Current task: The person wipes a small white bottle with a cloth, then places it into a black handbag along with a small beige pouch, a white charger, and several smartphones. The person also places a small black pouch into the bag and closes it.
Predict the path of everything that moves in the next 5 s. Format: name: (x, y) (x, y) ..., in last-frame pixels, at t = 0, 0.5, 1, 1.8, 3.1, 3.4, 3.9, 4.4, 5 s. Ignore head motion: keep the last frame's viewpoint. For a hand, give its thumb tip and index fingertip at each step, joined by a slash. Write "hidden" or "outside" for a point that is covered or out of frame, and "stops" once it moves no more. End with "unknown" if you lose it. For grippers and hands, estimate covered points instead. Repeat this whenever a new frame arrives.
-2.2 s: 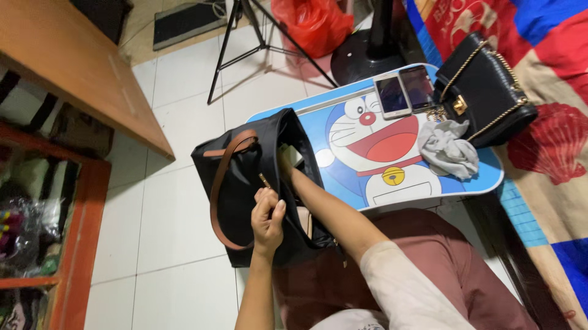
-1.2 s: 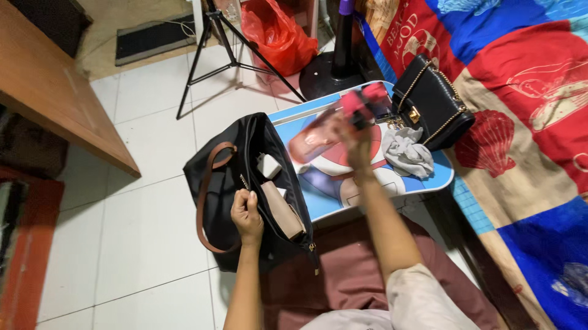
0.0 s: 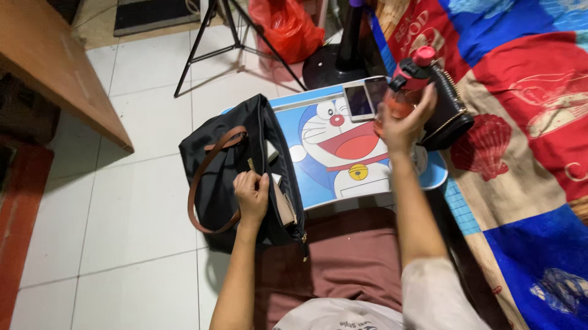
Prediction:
black tote bag with brown handles: (241, 174) (257, 168) (253, 167) (244, 174) (250, 170) (246, 168) (247, 172) (248, 168) (252, 168)
beige wallet with gold clasp: (282, 202) (282, 202) (294, 170) (381, 160) (389, 163) stops
white charger: (270, 151) (270, 151) (270, 151) hidden (281, 143) (345, 126) (355, 126) (360, 131) (362, 130)
small white bottle: (276, 179) (276, 179) hidden hidden (272, 162) (326, 136) (333, 131) (339, 136) (347, 139)
left hand: (266, 174)/(260, 186) (239, 167)/(238, 181) (269, 162)/(264, 174) (275, 173)/(268, 184) (243, 174)/(243, 187) (248, 175)/(248, 186) (264, 178)/(261, 188) (256, 176)/(255, 187) (262, 178)/(252, 177)
right hand: (382, 108)/(427, 94) (295, 174)/(303, 159) (295, 179)/(303, 161) (361, 179)/(370, 166) (281, 156)/(274, 149) (337, 143)/(333, 129) (333, 139)/(342, 127) (343, 144)/(347, 130) (285, 176)/(287, 162)

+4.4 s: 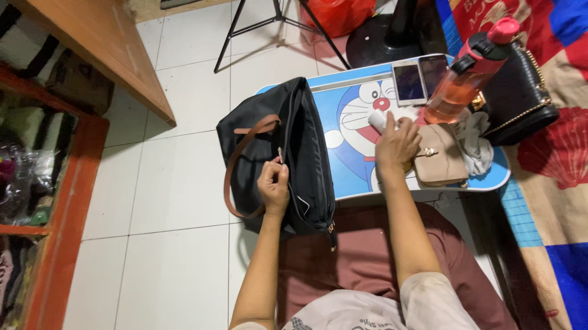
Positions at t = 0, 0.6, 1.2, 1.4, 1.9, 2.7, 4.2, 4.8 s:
black tote bag with brown handles: (277, 156) (278, 155) (264, 149) (270, 152) (270, 153) (270, 155) (271, 162) (275, 160)
round peach compact: (275, 125) (275, 125) (275, 125) (275, 125) hidden hidden (360, 131) (364, 132)
left hand: (285, 165)/(283, 176) (291, 167)/(281, 165) (243, 144)/(236, 154) (260, 146)/(253, 156) (278, 157)/(274, 169) (282, 164)/(280, 175) (271, 172)/(271, 185) (278, 168)/(277, 176)
right hand: (383, 130)/(389, 114) (316, 164)/(319, 148) (319, 165)/(323, 149) (318, 166)/(324, 148) (267, 135)/(266, 117) (262, 133)/(265, 120) (362, 147)/(365, 125) (272, 192)/(273, 186)

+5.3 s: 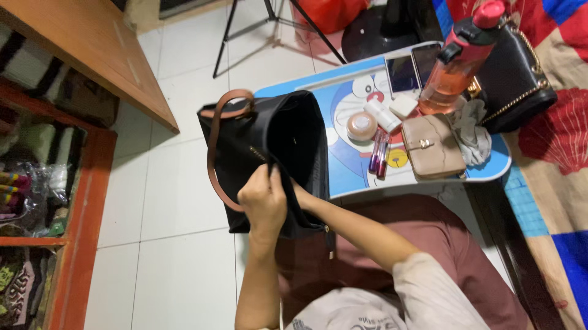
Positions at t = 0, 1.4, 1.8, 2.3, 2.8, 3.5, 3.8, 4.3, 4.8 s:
smartphone in clear case: hidden (351, 81) (340, 78) (348, 76) (369, 65) (357, 59) stops
black smartphone: hidden hidden hidden (350, 96) (350, 96) (346, 94) (344, 93) (335, 80) (314, 76)
dark smartphone with silver edge: hidden (357, 62) (348, 63) (319, 52) stops
clear screen protector: hidden hidden hidden hidden hidden hidden hidden (329, 74) (306, 70)
left hand: (273, 167)/(274, 174) (279, 164)/(279, 173) (328, 149)/(320, 142) (341, 104)/(321, 91) (334, 108)/(327, 96) (342, 111)/(330, 92) (342, 112)/(328, 86) (329, 89)/(334, 80) (305, 84)/(311, 74)
right hand: (270, 194)/(268, 195) (362, 84)/(369, 70) (343, 94)/(354, 74) (357, 88)/(370, 77) (386, 76)/(397, 63) (356, 88)/(365, 80) (341, 97)/(353, 83) (340, 75)/(345, 64) (328, 91)/(336, 78)

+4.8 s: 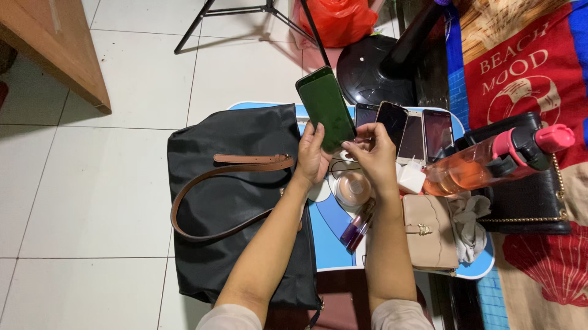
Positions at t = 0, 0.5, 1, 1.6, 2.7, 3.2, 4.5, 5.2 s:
black smartphone: (326, 110) (333, 113) (333, 115) (336, 116) (335, 122) (336, 128) (334, 116) (334, 135)
clear screen protector: (325, 108) (382, 90) (340, 106) (335, 114) (335, 120) (337, 127) hidden hidden
left hand: (319, 124)/(327, 113) (333, 130)/(335, 118) (330, 137)/(336, 120) (335, 132)/(338, 119) (329, 130)/(335, 122) (329, 136)/(330, 123) (327, 138)/(315, 116) (329, 150)/(317, 127)
right hand: (345, 143)/(358, 131) (390, 125)/(402, 116) (360, 137)/(369, 126) (353, 141)/(362, 135) (353, 148)/(358, 144) (352, 148)/(358, 135) (370, 142)/(371, 133) (380, 141)/(392, 132)

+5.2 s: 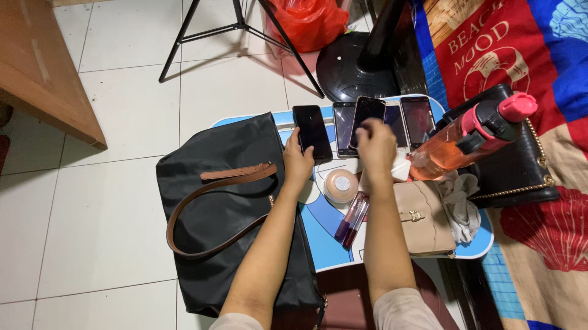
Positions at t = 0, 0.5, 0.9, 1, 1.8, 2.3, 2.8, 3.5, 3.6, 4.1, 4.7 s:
black tote bag with brown handles: (232, 215) (232, 215) (232, 215) (232, 215) (232, 215) (232, 215) (243, 210) (233, 215) (247, 230) (250, 236) (253, 240)
smartphone in clear case: (367, 119) (361, 121) (352, 113) (353, 105) (360, 122) (356, 125) (366, 127) stops
left hand: (311, 148)/(296, 128) (315, 153)/(307, 135) (318, 156)/(308, 135) (319, 158)/(309, 136) (321, 167)/(303, 137) (310, 159)/(289, 130) (303, 215)/(281, 202) (187, 243)/(185, 257) (205, 253)/(203, 269) (205, 287)/(206, 293) (189, 276)/(194, 289)
right hand: (356, 132)/(367, 121) (347, 142)/(394, 103) (356, 125)/(369, 107) (362, 117)/(368, 102) (373, 131)/(380, 117) (365, 135)/(371, 124) (317, 161)/(319, 150) (283, 235)/(277, 223) (262, 253)/(255, 228) (201, 224)/(193, 213) (191, 192)/(185, 178)

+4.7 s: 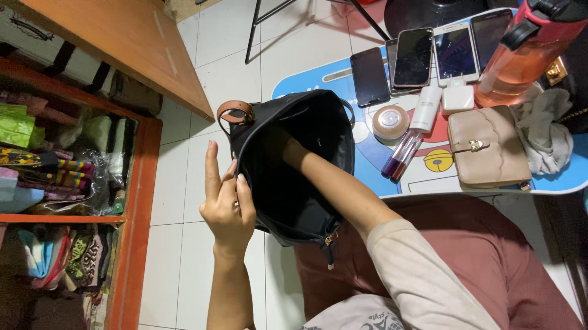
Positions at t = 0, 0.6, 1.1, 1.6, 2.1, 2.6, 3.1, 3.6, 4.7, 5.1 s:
small white bottle: (425, 109) (425, 109) (425, 109) (425, 109) (426, 113) (438, 110) (437, 105) stops
black glasses case: hidden (346, 158) (422, 149) (417, 153) (375, 157) (372, 179) (375, 180) (398, 171) (397, 161) (397, 161)
left hand: (235, 178)/(241, 190) (263, 144)/(265, 146) (306, 153)/(303, 157) (338, 167)/(331, 154) (347, 171)/(342, 172) (352, 182)/(342, 187) (353, 184)/(344, 190) (375, 166)/(358, 159) (264, 173)/(265, 168) (264, 176)/(263, 166)
right hand: (263, 152)/(258, 141) (341, 149)/(346, 123) (425, 127)/(443, 113) (422, 127)/(448, 106) (406, 132)/(398, 134) (428, 134)/(423, 135) (401, 143)/(400, 130) (426, 155)/(425, 142) (288, 175)/(277, 167) (279, 165)/(272, 159)

